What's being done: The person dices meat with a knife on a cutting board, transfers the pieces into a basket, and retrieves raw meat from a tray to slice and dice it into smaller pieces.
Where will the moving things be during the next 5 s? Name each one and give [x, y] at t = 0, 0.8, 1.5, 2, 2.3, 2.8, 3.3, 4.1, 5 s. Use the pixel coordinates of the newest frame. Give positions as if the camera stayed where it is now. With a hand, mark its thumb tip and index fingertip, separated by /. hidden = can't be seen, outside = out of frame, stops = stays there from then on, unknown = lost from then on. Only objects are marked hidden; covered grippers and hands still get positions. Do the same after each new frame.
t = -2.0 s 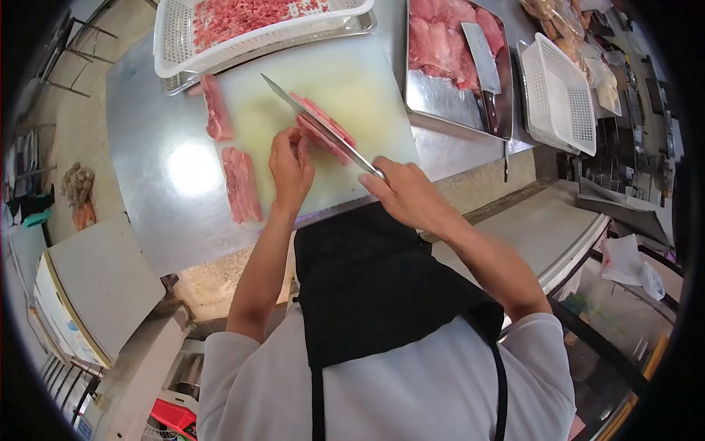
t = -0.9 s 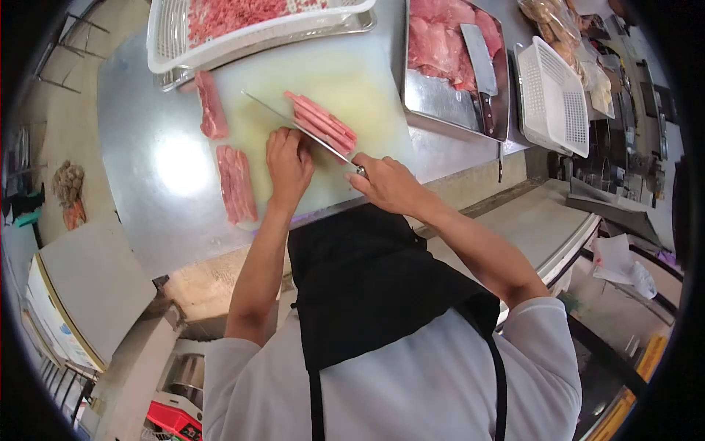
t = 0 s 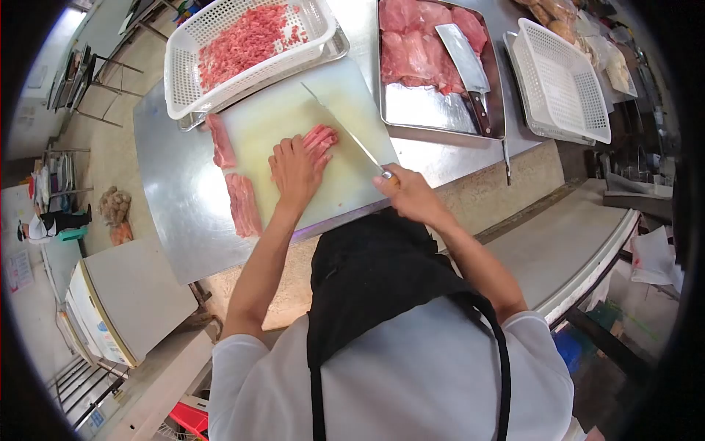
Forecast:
cleaver with yellow wooden handle: [348, 132] [327, 135] [307, 121] [309, 125] [313, 132] [302, 128] [294, 130] [291, 139] [285, 146]
left hand: [325, 158]/[302, 135] [315, 140]/[313, 134] [315, 144]/[312, 138] [321, 169]/[307, 141] [312, 153]/[303, 141] [310, 149]/[306, 143] [309, 149]/[303, 145] [302, 154]/[298, 151] [291, 161]/[291, 155]
right hand: [372, 179]/[380, 178] [363, 174]/[371, 173] [336, 159]/[352, 168] [333, 165]/[348, 169] [349, 180]/[364, 184] [331, 169]/[349, 181] [322, 171]/[340, 179] [320, 177]/[337, 185] [316, 188]/[334, 193]

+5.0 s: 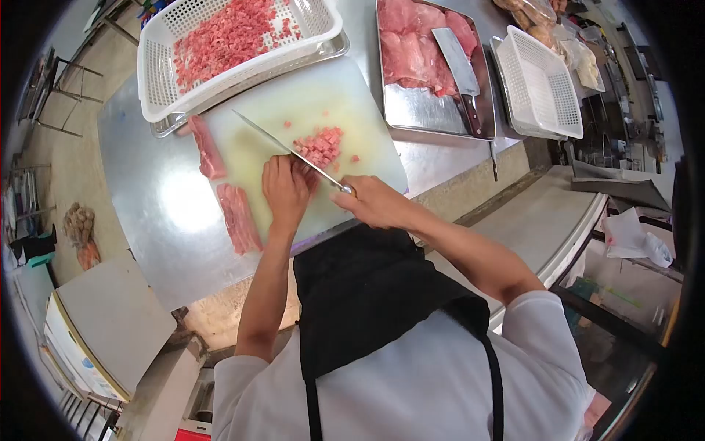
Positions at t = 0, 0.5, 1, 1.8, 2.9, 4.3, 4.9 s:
cleaver with yellow wooden handle: [292, 152] [289, 153] [303, 166] [275, 153] [277, 169] [265, 176] [255, 171]
left hand: [294, 168]/[294, 161] [312, 189]/[292, 162] [293, 176]/[287, 167] [290, 176]/[289, 171] [283, 185]/[279, 177] [277, 195]/[275, 187] [274, 208]/[274, 195]
right hand: [333, 198]/[347, 201] [324, 190]/[334, 183] [354, 210]/[368, 210] [313, 194]/[330, 193] [315, 223]/[329, 218] [299, 231]/[315, 229] [285, 217]/[299, 217]

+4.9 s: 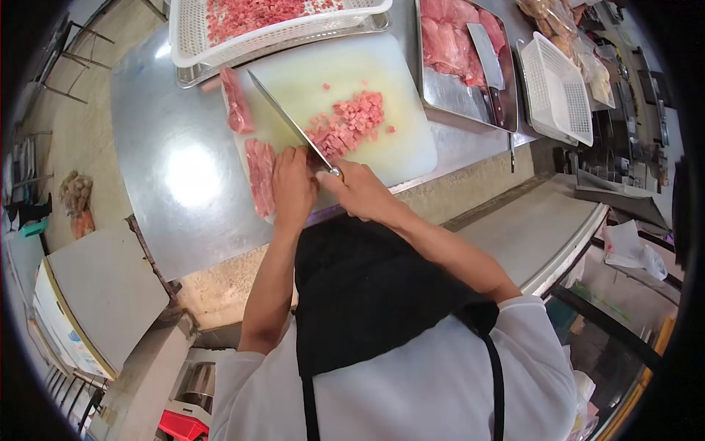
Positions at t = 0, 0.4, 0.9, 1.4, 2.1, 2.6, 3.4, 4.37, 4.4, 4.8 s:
cleaver with yellow wooden handle: [294, 126] [296, 122] [312, 128] [304, 132] [335, 129] [399, 175] [387, 121] [415, 104] [416, 112] [412, 111]
bunch of cut pink meat: [345, 125] [347, 122] [351, 123] [347, 125] [361, 120] [349, 115] [345, 112] outside stops
left hand: [305, 169]/[307, 155] [304, 175]/[307, 163] [317, 172]/[321, 164] [307, 176]/[311, 165] [303, 156]/[298, 150] [323, 112]/[301, 86] [386, 127]/[370, 93] [324, 38]/[317, 33] [324, 58]/[318, 52] [355, 144]/[329, 104]
right hand: [323, 175]/[333, 179] [323, 172]/[331, 183] [344, 178]/[355, 191] [335, 185]/[334, 178] [381, 194]/[388, 186] [447, 226]/[454, 212] [408, 173]/[403, 178] [440, 170]/[434, 164] [441, 177]/[434, 169] [433, 170]/[429, 167]

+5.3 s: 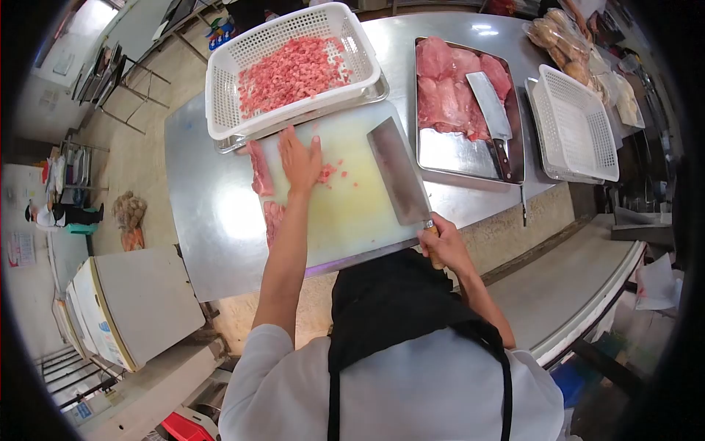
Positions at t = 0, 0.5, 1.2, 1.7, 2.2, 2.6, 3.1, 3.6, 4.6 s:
cleaver with yellow wooden handle: [401, 174] [402, 175] [336, 167] [396, 185] [393, 175] [395, 175] [392, 180] [373, 189] [351, 182]
wide slab of pink meat: [273, 222] [273, 222] [273, 222] [273, 222] [273, 222] [273, 222] [292, 227] [351, 194] [342, 191]
left hand: [319, 140]/[290, 125] [349, 190]/[346, 163] [283, 101]/[275, 87] [260, 132]/[259, 131] [305, 173]/[306, 169] [269, 109]/[269, 103] [298, 212]/[272, 207] [347, 195]/[331, 190] [347, 201]/[345, 192]
right hand: [417, 232]/[418, 228] [419, 228]/[416, 224] [369, 237]/[369, 232] [418, 239]/[416, 233] [414, 228]/[413, 225] [419, 228]/[418, 225] [424, 230]/[423, 222] [406, 235]/[403, 221] [390, 224]/[399, 220]

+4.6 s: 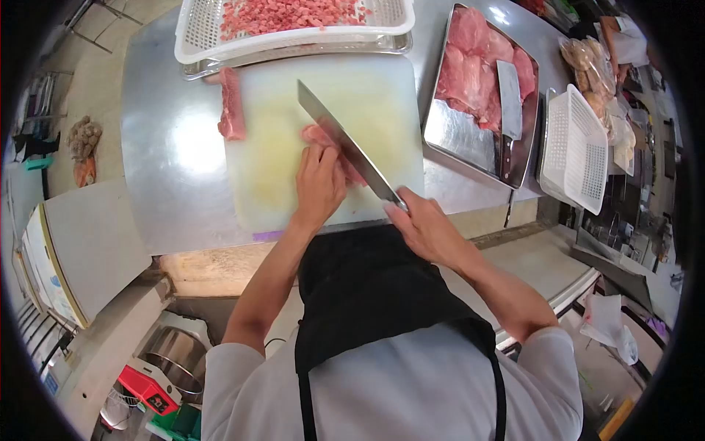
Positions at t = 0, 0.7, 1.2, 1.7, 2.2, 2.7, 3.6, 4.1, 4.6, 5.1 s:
cleaver with yellow wooden handle: [350, 146] [340, 140] [321, 131] [318, 140] [330, 143] [337, 164] [340, 143] [396, 143] [381, 127] [395, 131]
wide slab of pink meat: [334, 153] [346, 156] [343, 146] [344, 152] [348, 159] [342, 151] [346, 154] [371, 140] [340, 141] [340, 167]
left hand: [335, 163]/[336, 153] [335, 165]/[335, 157] [333, 166]/[333, 162] [327, 168]/[328, 164] [330, 166]/[330, 163] [325, 170]/[328, 165] [326, 165]/[318, 147] [377, 150]/[346, 108] [337, 151]/[324, 107] [362, 124]/[353, 115]
right hand: [389, 209]/[398, 204] [368, 194]/[380, 190] [353, 181]/[364, 178] [351, 196]/[364, 187] [359, 197]/[372, 189] [375, 226]/[390, 222] [375, 205]/[385, 198] [419, 205]/[420, 191] [407, 186]/[404, 180] [416, 189]/[408, 188]

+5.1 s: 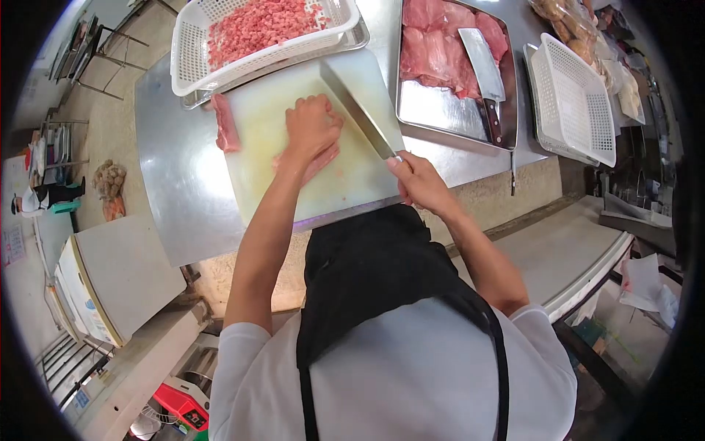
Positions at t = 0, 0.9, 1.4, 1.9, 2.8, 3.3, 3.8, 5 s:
cleaver with yellow wooden handle: [359, 112] [317, 118] [305, 113] [305, 117] [297, 120] [295, 120] [297, 124] [297, 139]
wide slab of pink meat: [315, 154] [319, 146] [321, 146] [320, 143] [321, 141] stops
left hand: [335, 116]/[326, 110] [331, 145]/[314, 126] [320, 135]/[311, 128] [321, 138]/[305, 129] [306, 145]/[302, 134] [305, 147]/[301, 137] [302, 145]/[298, 137] [296, 151]/[292, 141]
right hand: [388, 160]/[387, 165] [351, 158]/[361, 160] [338, 151]/[351, 159] [336, 153]/[351, 161] [326, 163]/[338, 162] [324, 162]/[339, 167] [325, 165]/[341, 169] [321, 183]/[337, 189]

